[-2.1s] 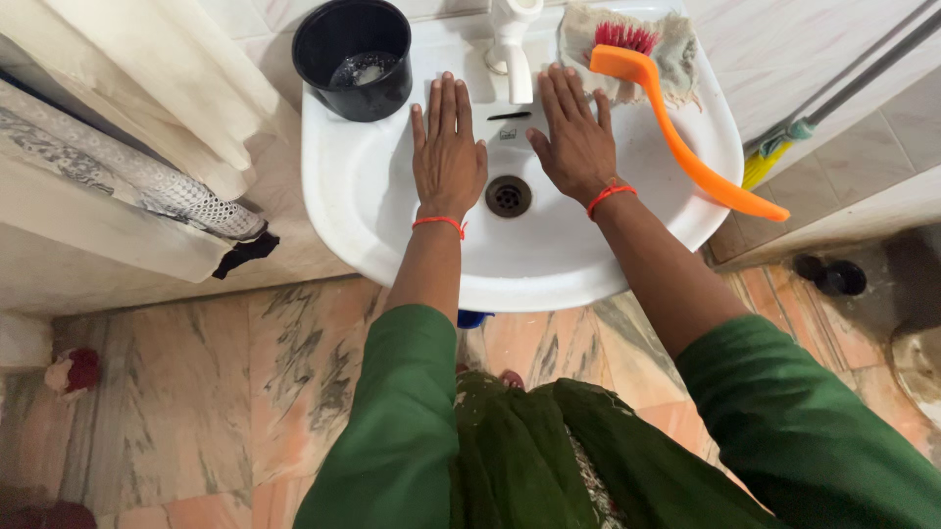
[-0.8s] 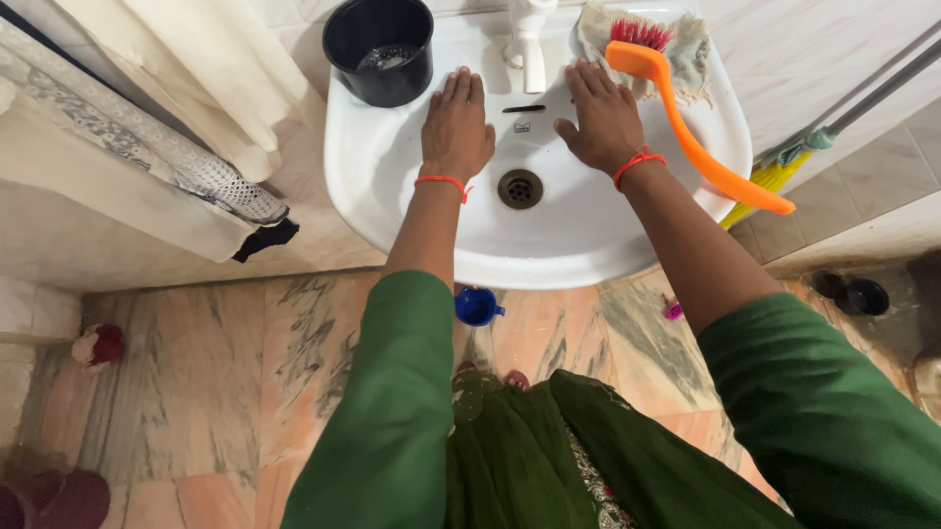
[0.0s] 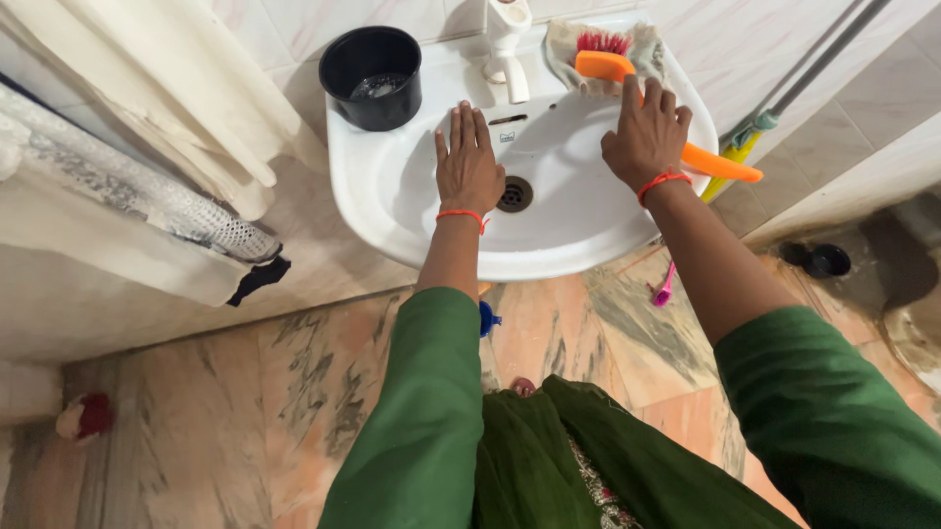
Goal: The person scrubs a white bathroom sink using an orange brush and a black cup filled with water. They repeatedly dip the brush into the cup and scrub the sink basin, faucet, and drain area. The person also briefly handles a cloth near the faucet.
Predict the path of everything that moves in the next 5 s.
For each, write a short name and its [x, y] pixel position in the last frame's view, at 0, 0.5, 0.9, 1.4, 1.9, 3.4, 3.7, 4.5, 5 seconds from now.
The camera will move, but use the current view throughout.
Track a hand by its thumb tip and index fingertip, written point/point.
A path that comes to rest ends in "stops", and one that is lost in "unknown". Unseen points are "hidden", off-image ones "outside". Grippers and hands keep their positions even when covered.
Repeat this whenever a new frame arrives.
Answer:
orange brush with red bristles: [647, 112] [657, 113] [609, 136] [553, 141] [515, 74] [454, 86] [465, 69] [682, 72] [712, 86]
black cup: [370, 78] [370, 78] [370, 78] [370, 78] [376, 77] [393, 73] [382, 75] [383, 84] [383, 84]
left hand: [497, 167]/[474, 109] [500, 173]/[479, 117] [494, 168]/[478, 118] [456, 125]/[461, 119] [393, 99]/[351, 64] [397, 123]/[371, 117] [395, 121]/[367, 110] [446, 112]/[425, 80] [603, 120]/[608, 83]
right hand: [616, 137]/[631, 76] [648, 140]/[641, 102] [606, 149]/[614, 138] [557, 140]/[563, 147] [519, 95]/[501, 64] [456, 84]/[439, 76] [470, 71]/[457, 58] [703, 83]/[691, 58] [753, 91]/[733, 76]

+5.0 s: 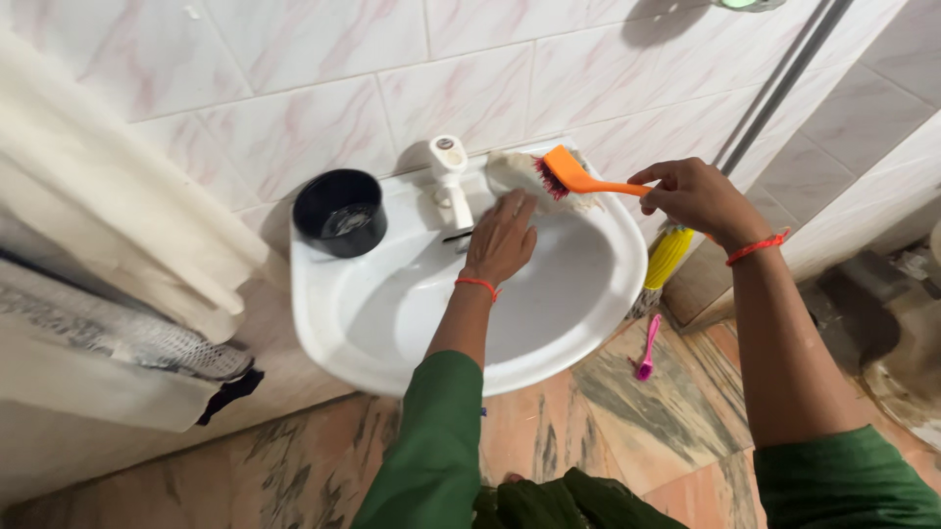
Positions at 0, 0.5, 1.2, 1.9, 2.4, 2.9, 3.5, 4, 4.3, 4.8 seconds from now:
orange brush with red bristles: [625, 188] [649, 182] [582, 176] [551, 172] [542, 169] [539, 181] [553, 172] [565, 163] [564, 155] [554, 166]
grey-beige cloth: [532, 179] [545, 195] [431, 115] [439, 160] stops
left hand: [536, 226]/[534, 195] [528, 197]/[531, 185] [432, 131]/[431, 98] [423, 193]/[405, 156] [416, 231]/[419, 198] [439, 250]/[406, 206] [424, 256]/[405, 206] stops
right hand: [653, 197]/[636, 184] [667, 192]/[654, 178] [593, 188]/[585, 171] [564, 181]/[547, 175] [555, 178]/[544, 167] [556, 187]/[547, 175] [567, 179]/[560, 165] [573, 183]/[569, 152] [571, 165]/[570, 155] [563, 183]/[565, 168]

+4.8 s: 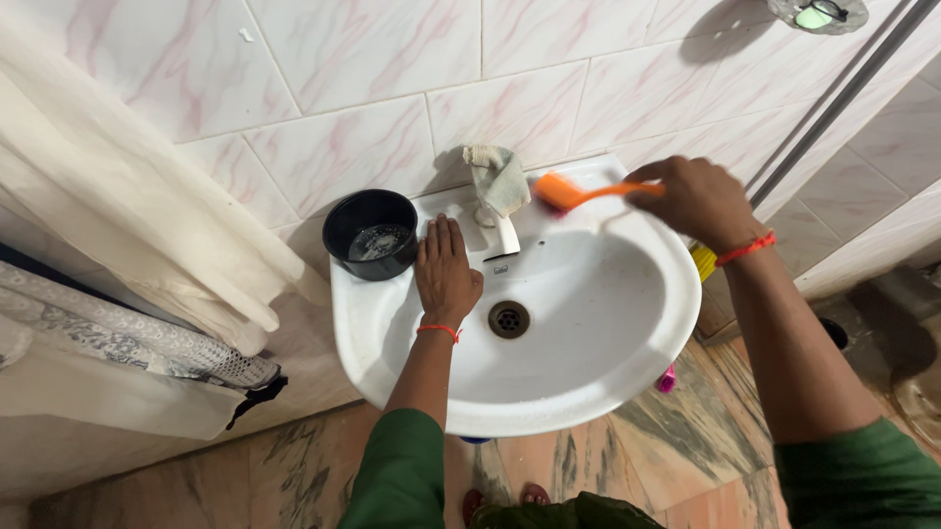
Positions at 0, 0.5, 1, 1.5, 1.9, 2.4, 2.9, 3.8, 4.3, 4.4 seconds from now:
orange brush with red bristles: [617, 190] [614, 196] [613, 202] [604, 206] [612, 207] [641, 197] [606, 215] [617, 202] [637, 205] [640, 215]
right hand: [628, 208]/[628, 191] [627, 207]/[629, 192] [633, 208]/[631, 189] [616, 208]/[612, 193] [623, 210]/[626, 194] [644, 206]/[645, 190] [624, 220]/[625, 200] [633, 215]/[633, 196] [643, 221]/[640, 197] [650, 225]/[646, 201]

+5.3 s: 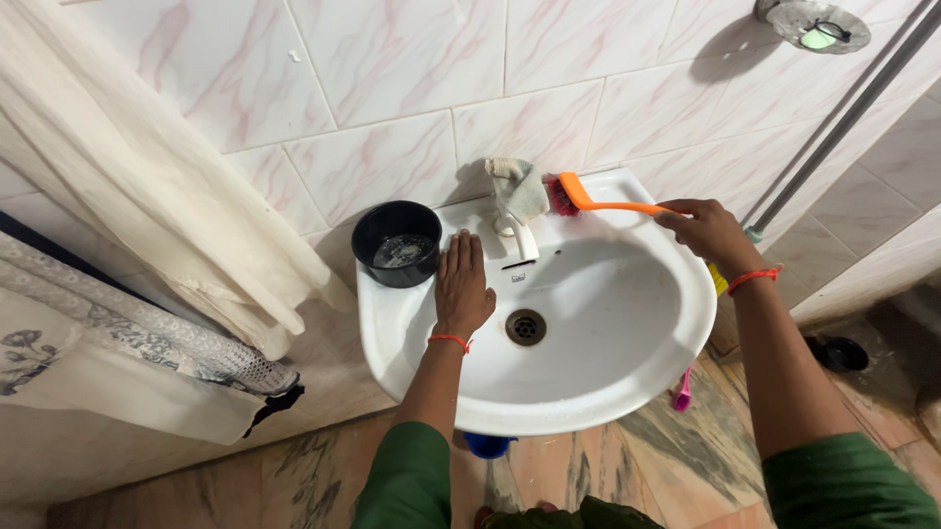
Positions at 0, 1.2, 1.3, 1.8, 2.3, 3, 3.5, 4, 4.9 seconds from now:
black cup: [397, 244] [398, 244] [405, 240] [490, 283] [502, 304] [534, 278] [536, 280] stops
grey-beige cloth: [518, 188] [502, 169] [500, 165] [503, 177] [502, 183] [504, 186] [499, 186] [498, 183] [492, 175]
left hand: [483, 288]/[472, 236] [432, 268]/[377, 247] [440, 267]/[403, 258] [496, 324]/[457, 310] [503, 342]/[466, 327] [534, 326]/[500, 305] [533, 330]/[502, 307] [535, 332]/[505, 311] [532, 336]/[509, 313]
right hand: [659, 219]/[659, 214] [489, 172]/[516, 152] [482, 188]/[509, 172] [509, 204]/[501, 170] [514, 211]/[500, 171] [522, 213]/[493, 175] [525, 212]/[492, 172] [520, 209]/[491, 173] [489, 192]/[495, 172]

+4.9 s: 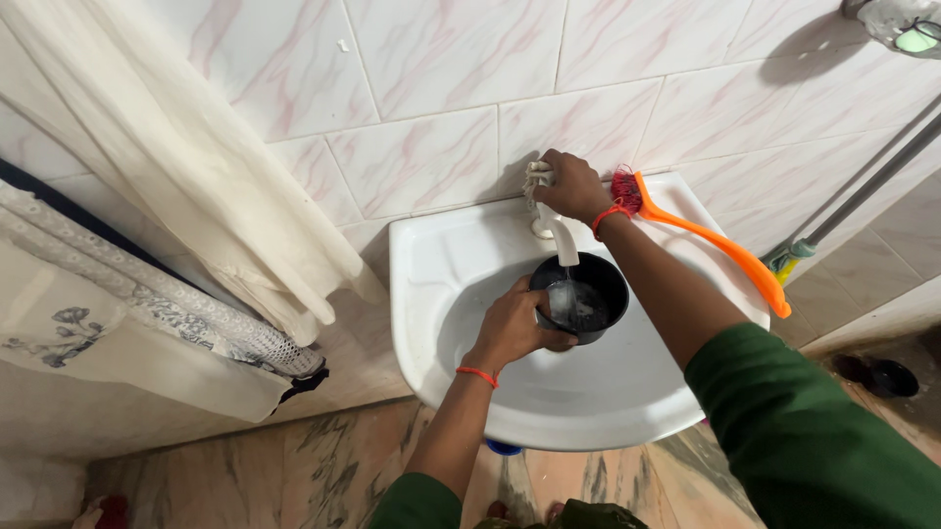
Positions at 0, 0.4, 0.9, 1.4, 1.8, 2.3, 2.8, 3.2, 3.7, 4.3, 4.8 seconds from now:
black cup: [579, 297] [576, 296] [568, 296] [497, 277] [442, 243] stops
grey-beige cloth: [540, 176] [542, 176] [548, 169] [611, 157] [626, 164] [657, 166] [786, 128] outside outside [888, 7] [903, 16]
left hand: [572, 346]/[548, 320] [571, 345]/[543, 319] [564, 346]/[537, 320] [492, 328]/[460, 300] [462, 283]/[432, 274] [489, 258]/[418, 216] [622, 223]/[594, 163] [616, 230]/[592, 198] [601, 227]/[590, 202] [600, 225]/[585, 209] [603, 220]/[581, 173]
right hand: [535, 194]/[543, 173] [537, 188]/[547, 169] [538, 177]/[550, 170] [620, 148]/[619, 159] [641, 157]/[646, 154] [680, 156]/[682, 158] [826, 127]/[832, 103] outside outside [888, 15]/outside [869, 54]/outside

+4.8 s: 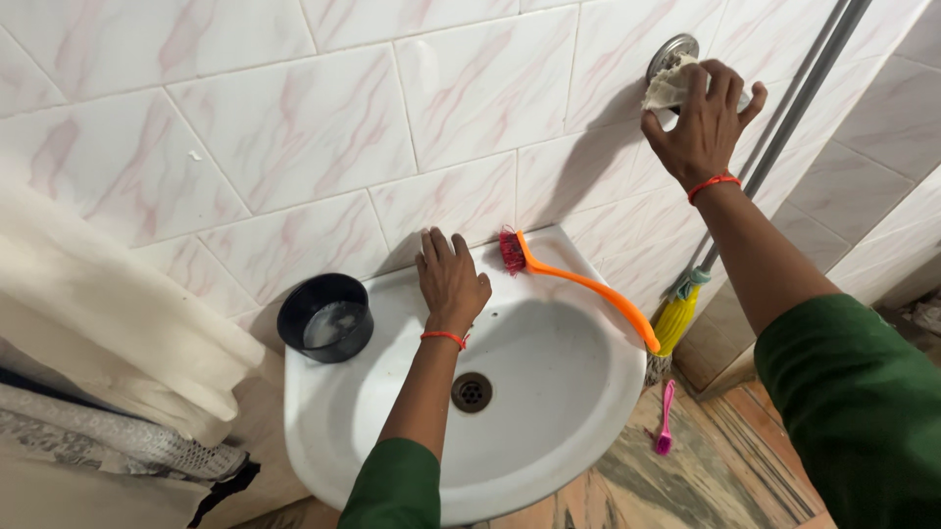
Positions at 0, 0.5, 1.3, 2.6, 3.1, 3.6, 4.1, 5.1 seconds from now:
orange brush with red bristles: [582, 279] [582, 279] [576, 282] [353, 291] [349, 287] [359, 287] [543, 224] [562, 241]
left hand: [480, 276]/[453, 238] [479, 289]/[452, 239] [399, 329]/[364, 295] [368, 342]/[290, 323] [372, 343]/[293, 324] [369, 345]/[292, 321] [431, 331]/[394, 283] [491, 316]/[454, 237]
right hand: [652, 118]/[687, 78] [587, 224]/[607, 175] [591, 297]/[598, 285] [368, 295]/[356, 290] [363, 287]/[354, 284] [369, 293]/[363, 281] [564, 242]/[554, 216] [567, 260]/[558, 234]

